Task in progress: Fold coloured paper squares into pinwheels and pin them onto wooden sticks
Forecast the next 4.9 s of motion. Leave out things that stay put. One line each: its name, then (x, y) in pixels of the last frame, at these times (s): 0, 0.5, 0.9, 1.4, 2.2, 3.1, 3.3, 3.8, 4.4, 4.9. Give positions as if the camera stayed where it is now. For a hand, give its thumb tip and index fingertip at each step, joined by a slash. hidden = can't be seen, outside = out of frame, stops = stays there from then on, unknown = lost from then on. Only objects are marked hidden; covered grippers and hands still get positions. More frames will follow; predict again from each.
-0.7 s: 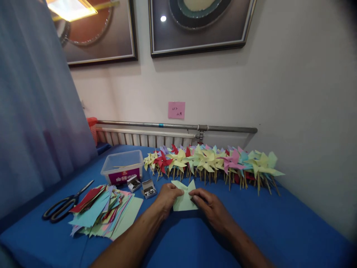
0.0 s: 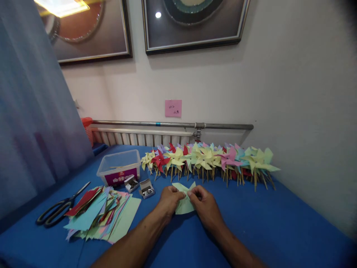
light green paper pinwheel: (185, 199) (184, 199) (185, 199) (185, 199) (186, 199) (187, 199) (187, 200) (177, 188) (180, 187) (182, 189)
left hand: (187, 195)/(181, 194) (186, 195)/(180, 195) (187, 195)/(181, 196) (187, 194)/(182, 195) (188, 195)/(182, 196) (186, 187)/(181, 196) (190, 195)/(184, 195) (177, 184)/(175, 184) (184, 186)/(181, 187) (185, 188)/(181, 189)
right hand: (188, 191)/(191, 197) (188, 191)/(191, 196) (190, 191)/(192, 196) (188, 191)/(192, 178) (187, 194)/(189, 188) (188, 193)/(189, 188) (188, 194)/(188, 188) (188, 201)/(182, 188) (186, 191)/(184, 194) (185, 193)/(188, 201)

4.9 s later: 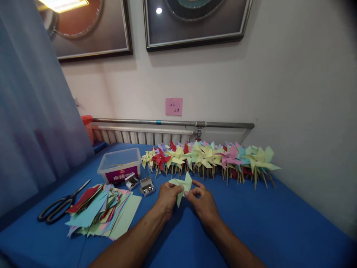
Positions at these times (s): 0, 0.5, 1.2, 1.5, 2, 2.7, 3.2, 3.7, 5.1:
light green paper pinwheel: (183, 187) (183, 186) (183, 186) (185, 187) (187, 193) (188, 191) (189, 191) (193, 190) (194, 189)
small open box of thumbtacks: (147, 187) (147, 187) (147, 187) (147, 187) (147, 187) (147, 187) (147, 187) (152, 188) (154, 182)
left hand: (186, 186)/(182, 186) (186, 185)/(180, 187) (187, 186)/(182, 188) (188, 188)/(185, 189) (190, 192)/(188, 191) (189, 191)/(183, 192) (185, 188)/(183, 191) (148, 187)/(148, 189) (169, 196)/(167, 199)
right hand: (186, 191)/(189, 198) (187, 190)/(188, 197) (187, 190)/(187, 194) (186, 186)/(186, 185) (187, 192)/(184, 188) (186, 190)/(184, 188) (188, 188)/(188, 188) (191, 188)/(190, 187) (193, 187)/(192, 186)

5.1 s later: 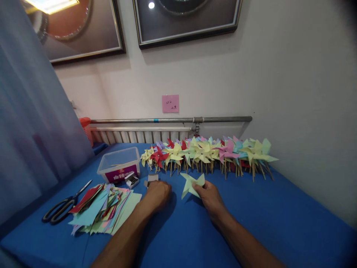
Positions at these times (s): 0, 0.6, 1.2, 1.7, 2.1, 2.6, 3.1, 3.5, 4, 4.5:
small open box of thumbtacks: (153, 180) (141, 178) (141, 181) stops
left hand: (168, 192)/(167, 195) (155, 184)/(155, 186) (167, 201)/(171, 204) (167, 197)/(170, 199) (171, 201)/(172, 202) (172, 200)/(174, 202) (171, 198)/(172, 202) (170, 202)/(174, 204) (173, 198)/(173, 200) (172, 195)/(173, 198)

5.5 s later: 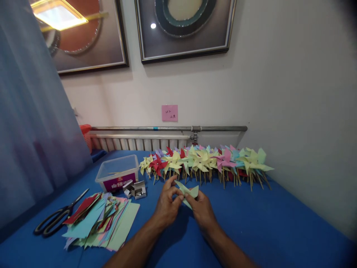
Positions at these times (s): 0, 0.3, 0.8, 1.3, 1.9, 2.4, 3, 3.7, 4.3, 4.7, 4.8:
left hand: (181, 196)/(183, 198) (180, 196)/(181, 199) (178, 196)/(181, 198) (178, 195)/(180, 197) (178, 194)/(179, 198) (177, 195)/(179, 199) (178, 196)/(179, 199) (181, 191)/(178, 193) (186, 197)/(180, 196) (182, 195)/(176, 197) (182, 195)/(176, 197)
right hand: (184, 191)/(185, 191) (182, 191)/(183, 191) (181, 192)/(182, 193) (180, 194)/(180, 192) (181, 193)/(182, 195) (181, 193)/(183, 198) (181, 193)/(184, 199) (183, 192)/(183, 192) stops

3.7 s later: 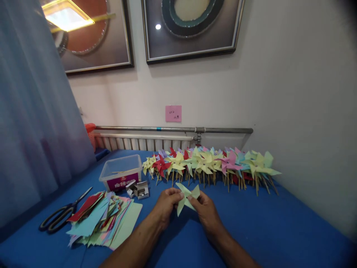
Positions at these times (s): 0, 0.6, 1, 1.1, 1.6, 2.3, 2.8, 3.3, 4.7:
left hand: (185, 194)/(181, 195) (189, 200)/(184, 199) (185, 198)/(179, 199) (185, 198)/(179, 199) (187, 197)/(180, 200) (143, 159)/(142, 160) unknown

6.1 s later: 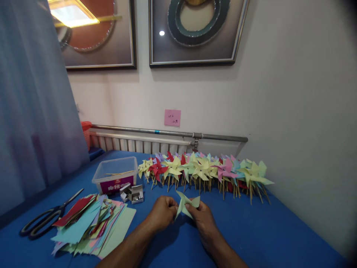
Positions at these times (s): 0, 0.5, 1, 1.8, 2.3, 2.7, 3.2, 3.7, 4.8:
light green paper pinwheel: (186, 204) (187, 203) (185, 205) (186, 205) (186, 204) (186, 204) (190, 201) stops
left hand: (177, 209)/(178, 212) (177, 209)/(178, 212) (176, 209)/(178, 213) (176, 209)/(179, 213) (177, 209)/(179, 212) (177, 209)/(180, 213) (178, 211)/(179, 212) (177, 212)/(179, 215) (184, 212)/(181, 217)
right hand: (184, 202)/(186, 202) (185, 201)/(187, 201) (184, 203)/(185, 202) (184, 202)/(185, 201) (184, 203)/(186, 201) (184, 202)/(185, 202) (188, 198)/(189, 196) (189, 197)/(190, 196) (191, 197)/(192, 194)

